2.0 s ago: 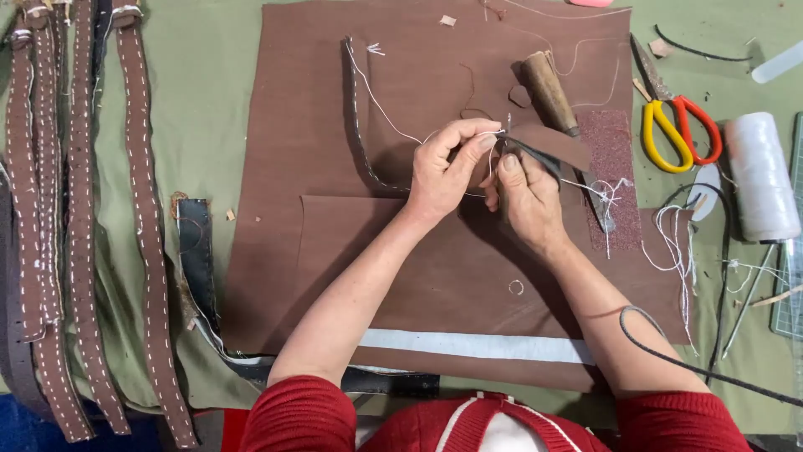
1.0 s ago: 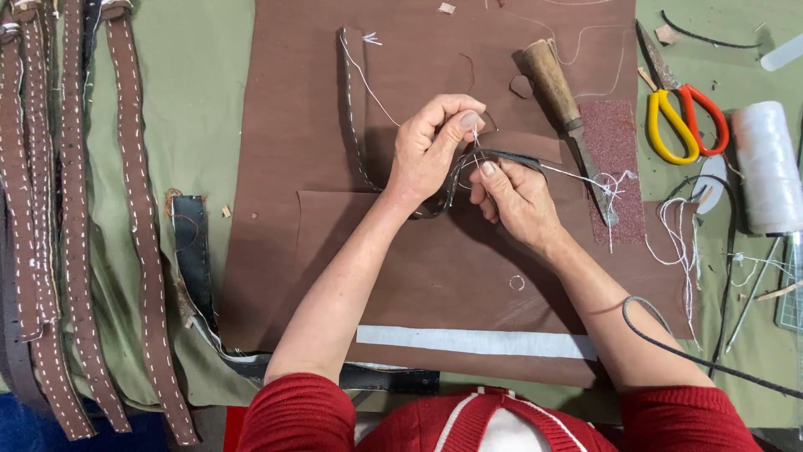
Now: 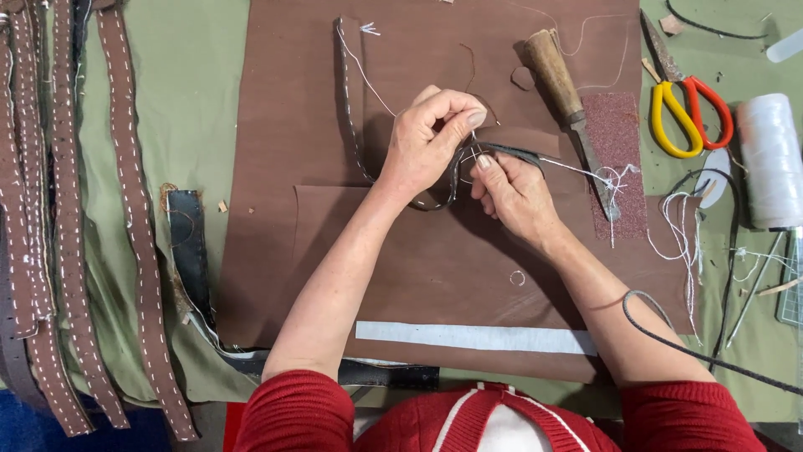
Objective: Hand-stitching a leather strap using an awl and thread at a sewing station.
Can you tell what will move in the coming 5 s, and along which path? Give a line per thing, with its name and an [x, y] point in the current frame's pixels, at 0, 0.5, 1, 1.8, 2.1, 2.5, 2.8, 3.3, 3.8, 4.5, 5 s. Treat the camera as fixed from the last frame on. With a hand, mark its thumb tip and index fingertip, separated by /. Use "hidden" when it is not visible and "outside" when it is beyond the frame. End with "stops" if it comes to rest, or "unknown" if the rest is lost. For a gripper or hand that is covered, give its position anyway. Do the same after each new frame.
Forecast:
brown and black leather strap: [429, 206] [425, 208] [380, 182] [378, 185] [371, 183] stops
wooden-handled stitching awl: [482, 164] [484, 168] [491, 178] [491, 164] [485, 165] [483, 165] stops
white stitching thread: [474, 143] [479, 138] [491, 123] [484, 143] [476, 145] stops
left hand: [482, 115]/[484, 113] [475, 107]/[479, 115] [508, 146]/[488, 125] [491, 128]/[472, 132] [482, 121]/[461, 126] [477, 119]/[460, 124] stops
right hand: [481, 154]/[469, 189] [486, 154]/[468, 187] [498, 150]/[479, 178] [484, 160]/[476, 172] [477, 163]/[469, 177] [473, 165]/[464, 180] [473, 164]/[464, 181] [468, 167]/[461, 182] [467, 167]/[461, 183] stops

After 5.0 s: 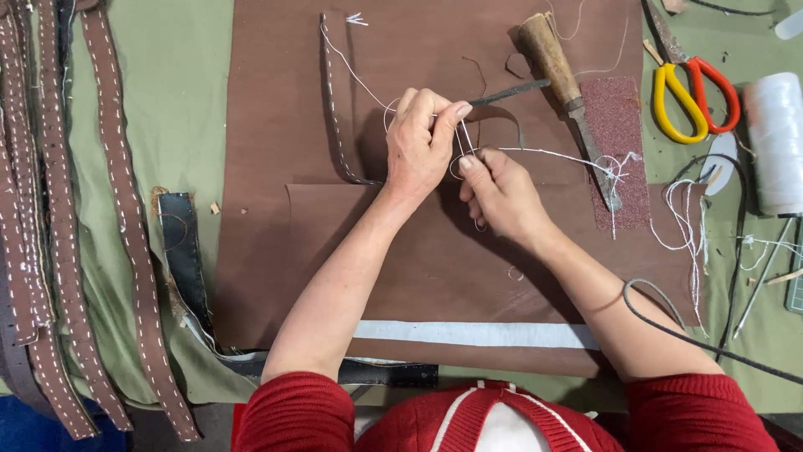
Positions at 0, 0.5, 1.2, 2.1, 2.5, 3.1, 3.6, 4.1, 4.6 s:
wooden-handled stitching awl: [476, 161] [473, 176] [472, 181] [484, 173] [494, 187] [494, 185] [489, 174] [485, 174] [482, 177]
left hand: [466, 105]/[451, 114] [464, 105]/[454, 115] [472, 111]/[461, 116] [460, 112]/[456, 125] [467, 112]/[460, 114] [466, 129]/[480, 115] [467, 126]/[474, 110] [453, 125]/[466, 112] [457, 133]/[471, 117]
right hand: [464, 157]/[460, 180] [463, 161]/[456, 181] [454, 167]/[455, 182] [467, 178]/[478, 175] [475, 165]/[472, 182] [472, 166]/[472, 179] [465, 173]/[471, 179] [461, 174]/[472, 182] [458, 177]/[473, 187]

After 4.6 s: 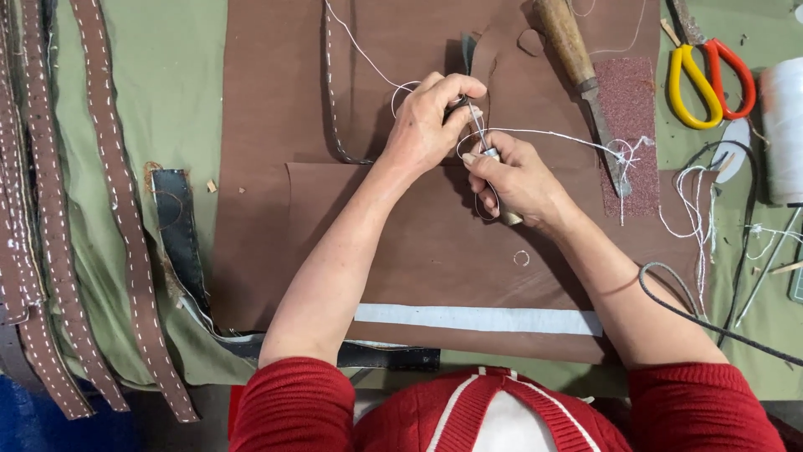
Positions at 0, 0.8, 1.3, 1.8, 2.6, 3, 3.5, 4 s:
white stitching thread: [477, 128] [477, 128] [482, 125] [482, 123] [481, 117] [477, 120] [473, 124] [487, 114]
left hand: [466, 111]/[481, 93] [472, 109]/[478, 91] [463, 105]/[479, 93] [473, 102]/[481, 88] [470, 97]/[474, 83] [471, 96]/[472, 82] [460, 97]/[474, 81] [470, 105]/[467, 64]
right hand: [466, 156]/[481, 167] [466, 155]/[480, 162] [478, 164]/[489, 162] [476, 162]/[493, 148] [477, 161]/[496, 139] [485, 147]/[471, 158] [474, 160]/[478, 169] [485, 142]/[489, 151]

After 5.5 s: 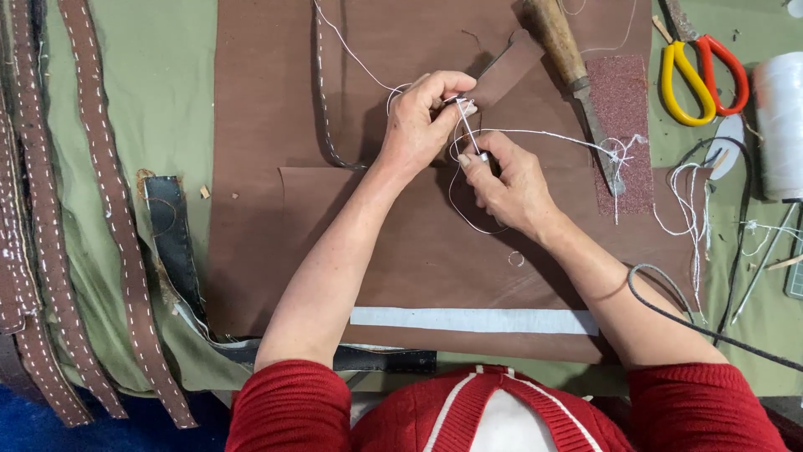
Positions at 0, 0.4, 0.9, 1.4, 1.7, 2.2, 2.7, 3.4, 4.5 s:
white stitching thread: [468, 127] [468, 123] [468, 118] [478, 113] [488, 116] [485, 123] [480, 128] stops
left hand: [468, 107]/[471, 89] [463, 105]/[467, 85] [457, 94]/[452, 69] [470, 113]/[473, 90] [476, 118]/[485, 101] [479, 128]/[482, 117] [466, 125]/[473, 120] [467, 126]/[475, 120] [465, 121]/[462, 122]
right hand: [464, 158]/[468, 162] [468, 157]/[470, 160] [470, 150]/[477, 156] [474, 142]/[480, 144] [479, 138]/[486, 102] [476, 146]/[480, 111] [473, 153]/[475, 116] [472, 148]/[476, 123] [483, 157]/[483, 106]

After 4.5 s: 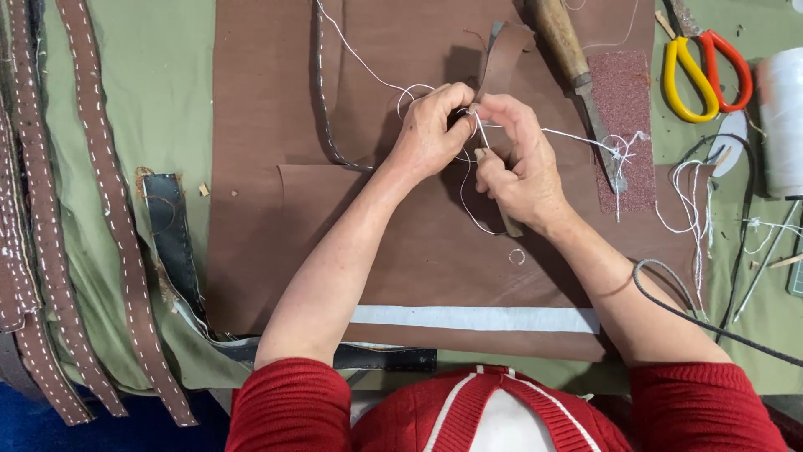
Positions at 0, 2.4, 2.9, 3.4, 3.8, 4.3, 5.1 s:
wooden-handled stitching awl: [492, 168] [450, 199] [450, 199] [450, 192] [502, 157] [495, 161] [478, 177]
left hand: [466, 118]/[464, 119] [481, 116]/[466, 118] [481, 116]/[468, 117] [485, 114]/[464, 115] [487, 110]/[477, 108] [486, 118]/[479, 112] [487, 120]/[482, 107]

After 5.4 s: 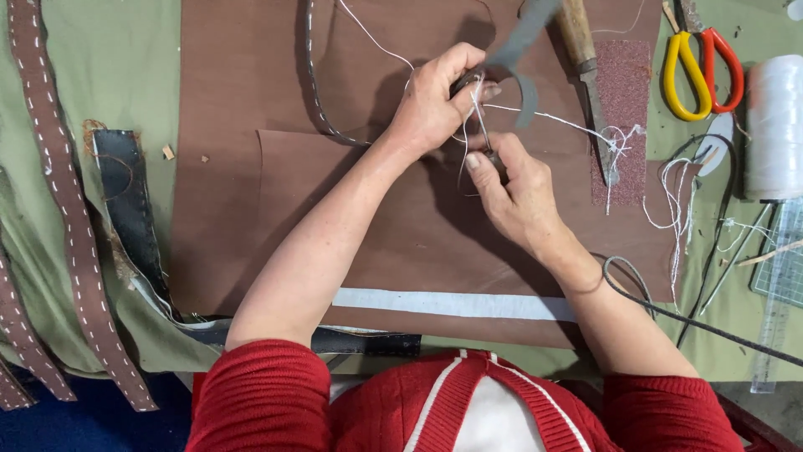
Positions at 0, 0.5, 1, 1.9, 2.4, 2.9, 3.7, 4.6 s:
wooden-handled stitching awl: [492, 158] [493, 144] [513, 131] [507, 141] [505, 135] [527, 144] [510, 132] [507, 134]
white stitching thread: [477, 100] [483, 91] [478, 82] [473, 65] [462, 56] [456, 93] [468, 89] [475, 91]
left hand: [487, 88]/[489, 78] [486, 81]/[481, 79] [488, 69]/[476, 71] [476, 55]/[463, 60] [469, 42]/[460, 55] [473, 49]/[465, 52] [486, 65]/[472, 66] [484, 71]/[481, 72]
right hand: [475, 159]/[476, 152] [489, 148]/[480, 147] [506, 126]/[499, 136] [493, 135]/[495, 148] [493, 138]/[501, 136] [514, 142]/[513, 135] [496, 135]/[503, 122] [492, 137]/[498, 125]

